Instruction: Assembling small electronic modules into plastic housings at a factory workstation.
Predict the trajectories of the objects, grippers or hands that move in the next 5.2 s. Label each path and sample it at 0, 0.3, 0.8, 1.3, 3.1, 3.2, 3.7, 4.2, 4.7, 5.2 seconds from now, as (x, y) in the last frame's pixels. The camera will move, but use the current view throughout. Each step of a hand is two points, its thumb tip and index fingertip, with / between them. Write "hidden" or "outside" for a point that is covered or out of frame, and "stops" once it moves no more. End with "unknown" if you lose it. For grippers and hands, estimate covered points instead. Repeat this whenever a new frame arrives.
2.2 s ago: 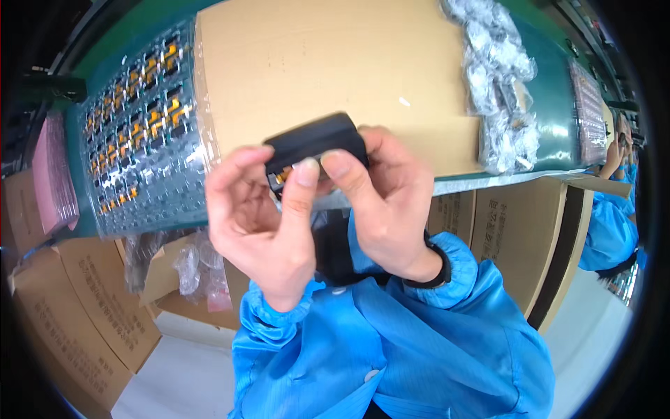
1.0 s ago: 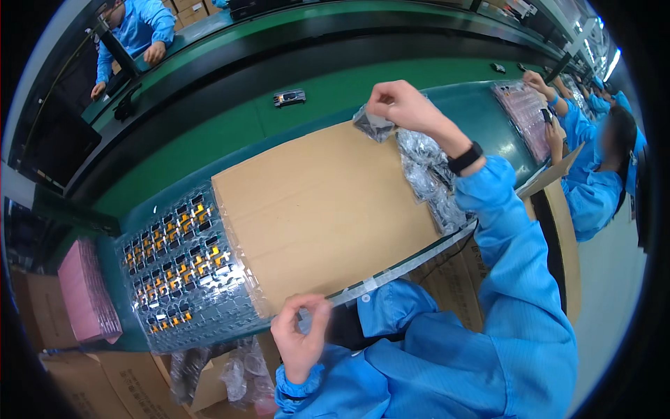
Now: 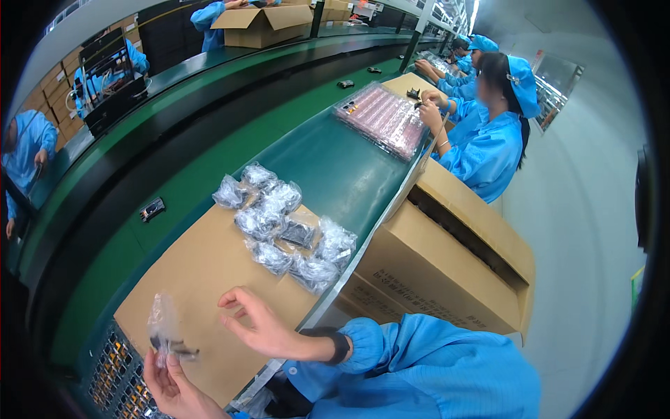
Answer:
black plastic housing: (173, 347) (174, 345) (176, 343) (175, 341) (221, 354) stops
clear plastic bag: (164, 327) (180, 351) (165, 407) outside hidden hidden hidden hidden hidden hidden
module with orange flex cable and white label: outside outside outside outside (253, 368) (252, 364) (247, 387) (245, 363) (258, 373) (260, 363)
left hand: (172, 358)/(159, 352) (175, 351)/(162, 345) outside outside (232, 397)/(222, 397) (234, 391)/(224, 389) (223, 389)/(207, 389) (227, 380)/(224, 373) (227, 398)/(220, 393) outside
right hand: (225, 318)/(224, 305) (223, 337)/(219, 318) (238, 368)/(212, 337) (192, 332)/(163, 324) (215, 372)/(219, 377) (216, 366)/(217, 370) (226, 382)/(222, 381) (224, 366)/(221, 367) (226, 379)/(225, 382) (235, 369)/(233, 371)

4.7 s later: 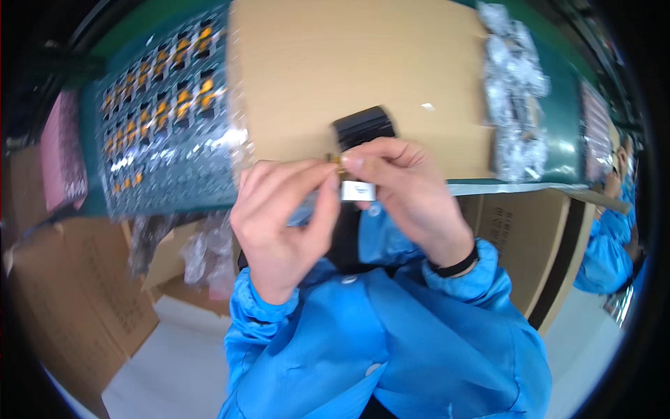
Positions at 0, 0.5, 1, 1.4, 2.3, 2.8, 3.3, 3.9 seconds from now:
black plastic housing: (363, 128) (363, 128) (386, 122) (395, 120) (366, 116) (395, 106) (426, 89) (411, 89)
module with orange flex cable and white label: (351, 178) (388, 176) (414, 167) (392, 166) (330, 166) (352, 155) (379, 142) (384, 128)
left hand: (321, 181)/(320, 168) (195, 258)/(184, 248) (370, 150)/(354, 138) (363, 148)/(360, 125) (335, 145)/(329, 130) (336, 137)/(330, 117) (378, 131)/(371, 100) (353, 118)/(352, 90)
right hand: (358, 159)/(344, 160) (387, 159)/(377, 158) (421, 150)/(413, 146) (394, 145)/(389, 145) (371, 141)/(373, 138) (385, 131)/(416, 107) (405, 120)/(414, 97) (424, 136)/(448, 99)

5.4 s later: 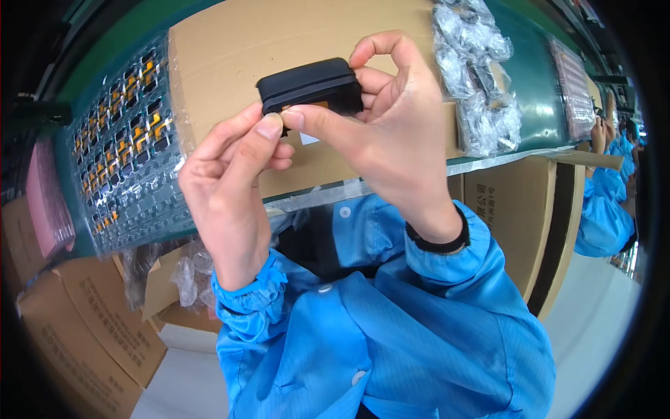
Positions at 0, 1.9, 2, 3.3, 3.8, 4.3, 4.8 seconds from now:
black plastic housing: (310, 90) (282, 131) (284, 131) (287, 122) (285, 129) (292, 125) (282, 127)
module with orange flex cable and white label: (308, 126) (281, 147) (283, 146) (303, 147) (296, 145) (305, 140) (294, 145)
left hand: (261, 128)/(257, 105) (244, 150)/(233, 142) (248, 148)/(235, 141) (286, 146)/(287, 138) (193, 255)/(189, 252) (171, 291)/(160, 280) (271, 157)/(251, 136)
right hand: (298, 110)/(346, 58) (295, 158)/(297, 169) (297, 157)/(297, 170) (303, 159)/(310, 168) (307, 155)/(315, 165) (329, 152)/(332, 132) (349, 155)/(320, 137)

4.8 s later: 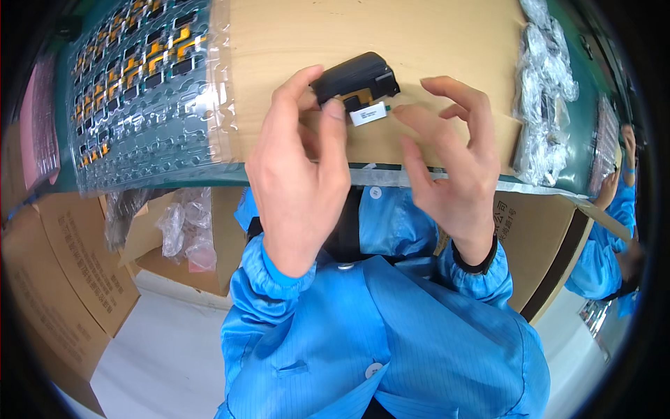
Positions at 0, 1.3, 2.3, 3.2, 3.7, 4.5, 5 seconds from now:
black plastic housing: (354, 82) (380, 114) outside hidden hidden hidden hidden
module with orange flex cable and white label: (362, 107) (376, 137) outside hidden hidden hidden hidden
black plastic housing: hidden hidden hidden outside (365, 72) (345, 85) (346, 97)
clear plastic bag: hidden hidden hidden outside (385, 82) (203, 193) (178, 229)
left hand: (333, 112)/(312, 80) (350, 132)/(327, 89) (262, 191)/(229, 146) (256, 214)/(244, 197) (337, 55)/(329, 31) (122, 225)/(131, 217) (117, 204)/(112, 203)
right hand: (420, 138)/(405, 110) (406, 140)/(419, 114) outside outside (421, 83)/(426, 72) (366, 145)/(358, 89) (382, 118)/(377, 99)

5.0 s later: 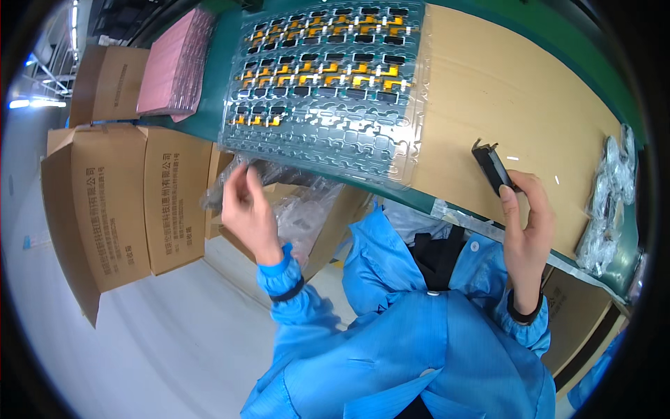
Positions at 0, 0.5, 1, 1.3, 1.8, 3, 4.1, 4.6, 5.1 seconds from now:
black plastic housing: (493, 170) (487, 181) (487, 181) (487, 181) (487, 181) (486, 184) (462, 139) (498, 170) (505, 183)
module with orange flex cable and white label: (275, 119) (268, 119) (420, 265) (435, 221) (427, 216) (511, 197) (467, 224) (486, 216) (489, 225)
left hand: (256, 173)/(248, 169) (266, 114)/(257, 114) (403, 287)/(405, 277) (405, 210)/(405, 198) (408, 212)/(409, 201) (472, 172)/(465, 158) (459, 173)/(432, 120) (470, 163)/(474, 156) (482, 176)/(496, 172)
right hand: (508, 190)/(508, 176) (521, 176)/(528, 163) (417, 238)/(404, 247) (441, 209)/(435, 203) (434, 204)/(429, 198) (519, 193)/(514, 193) (467, 222)/(466, 214) (490, 225)/(495, 218) (489, 215)/(492, 212)

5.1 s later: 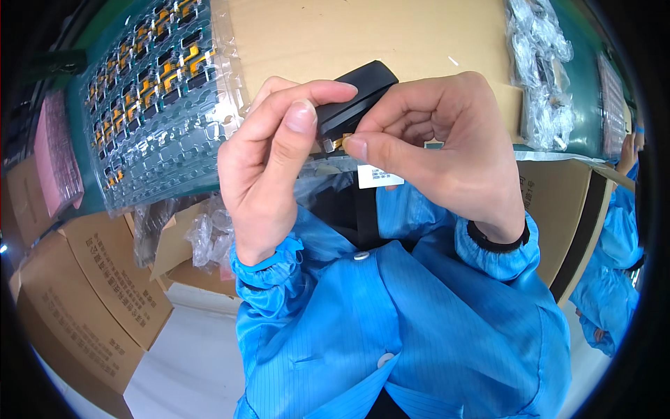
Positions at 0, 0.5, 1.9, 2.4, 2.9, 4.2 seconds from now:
black plastic housing: (354, 98) (358, 105) (358, 98) (344, 108) (316, 110) (333, 82)
module with orange flex cable and white label: (364, 161) (369, 164) (364, 126) (366, 141) (328, 138) (334, 106)
left hand: (309, 108)/(337, 91) (318, 139)/(346, 96) (332, 145)/(316, 80) (325, 161)/(323, 90) (294, 140)/(273, 65) (309, 114)/(292, 108)
right hand: (360, 148)/(365, 142) (367, 148)/(375, 147) (354, 143)/(358, 87) (351, 141)/(348, 100) (354, 104)/(335, 96) (350, 118)/(336, 128)

